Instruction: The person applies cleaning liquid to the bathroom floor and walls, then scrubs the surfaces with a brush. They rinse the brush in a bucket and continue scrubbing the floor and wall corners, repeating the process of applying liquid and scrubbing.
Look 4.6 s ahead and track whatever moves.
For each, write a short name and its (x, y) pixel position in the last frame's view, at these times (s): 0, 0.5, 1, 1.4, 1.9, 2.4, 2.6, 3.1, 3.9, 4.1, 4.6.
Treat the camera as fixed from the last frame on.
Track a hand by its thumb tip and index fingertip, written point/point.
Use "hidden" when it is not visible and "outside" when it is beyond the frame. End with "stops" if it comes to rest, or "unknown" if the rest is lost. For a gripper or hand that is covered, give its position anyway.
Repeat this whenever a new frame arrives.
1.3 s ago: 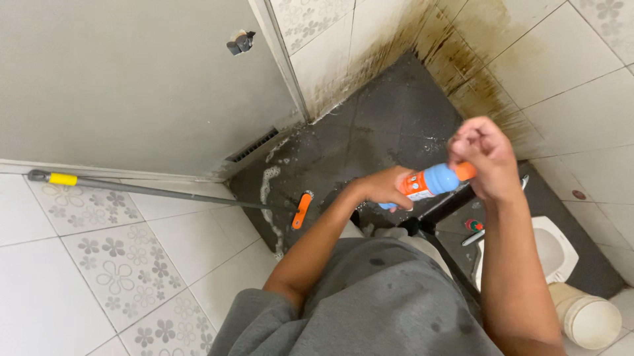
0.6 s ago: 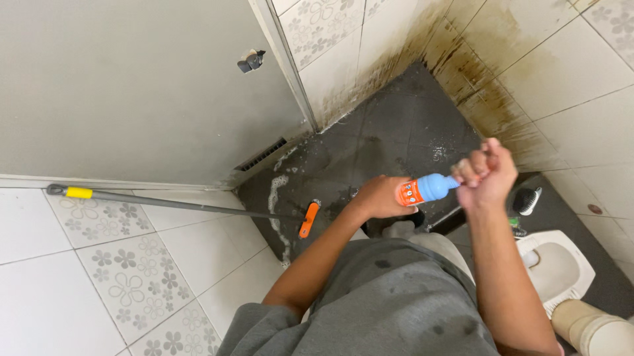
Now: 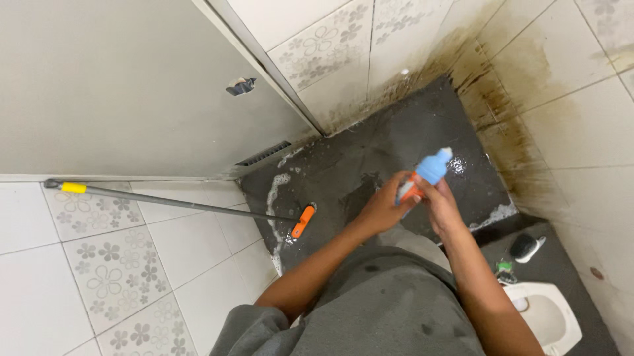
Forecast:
blue cleaner bottle with orange label: (420, 179) (440, 145) (467, 143) (443, 150) (441, 145) (444, 139) (442, 142) (433, 148) (466, 141) (486, 142) (498, 133)
small orange bottle cap: hidden hidden (387, 147) (386, 151) (391, 139) (396, 134) (394, 136) (379, 146) (393, 136) (394, 138) (398, 125)
left hand: (416, 197)/(408, 173) (412, 135)/(430, 135) (382, 136)/(391, 144) (382, 140)/(390, 148) (386, 129)/(394, 137) (392, 123)/(400, 131) (389, 125)/(398, 133) (373, 135)/(382, 143) (383, 121)/(395, 136) (393, 121)/(397, 137) (390, 110)/(396, 131)
right hand: (420, 178)/(419, 171) (428, 138)/(420, 126) (445, 127)/(453, 132) (428, 131)/(434, 139) (428, 127)/(433, 134) (428, 120)/(435, 128) (425, 124)/(430, 130) (414, 134)/(420, 139) (458, 112)/(458, 126) (478, 112)/(477, 125) (487, 122)/(494, 121)

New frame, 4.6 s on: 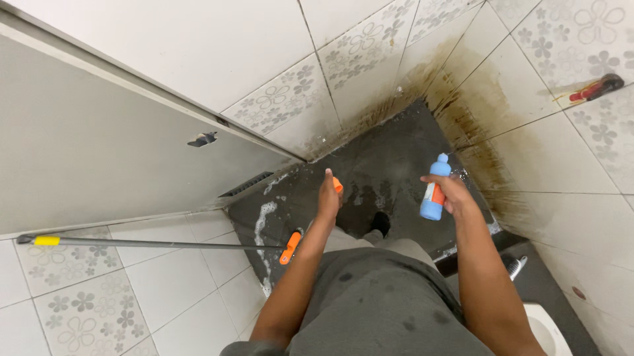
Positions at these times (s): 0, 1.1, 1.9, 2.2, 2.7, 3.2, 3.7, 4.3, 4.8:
blue cleaner bottle with orange label: (436, 189) (293, 201) (318, 208) (340, 225) (352, 228) (393, 266) (458, 312) outside outside
small orange bottle cap: (337, 185) (274, 167) (287, 169) (314, 185) (327, 183) (376, 216) (440, 256) (523, 344) outside
left hand: (328, 171)/(336, 190) (279, 170)/(282, 165) (297, 170)/(300, 175) (323, 190)/(324, 186) (335, 185)/(339, 184) (383, 222)/(384, 222) (454, 260)/(448, 263) (540, 336)/(518, 336) outside
right hand: (424, 179)/(433, 176) (263, 194)/(278, 188) (325, 236)/(339, 228) (358, 243)/(356, 242) (368, 245)/(382, 245) (405, 291)/(421, 290) (464, 342)/(474, 338) outside outside

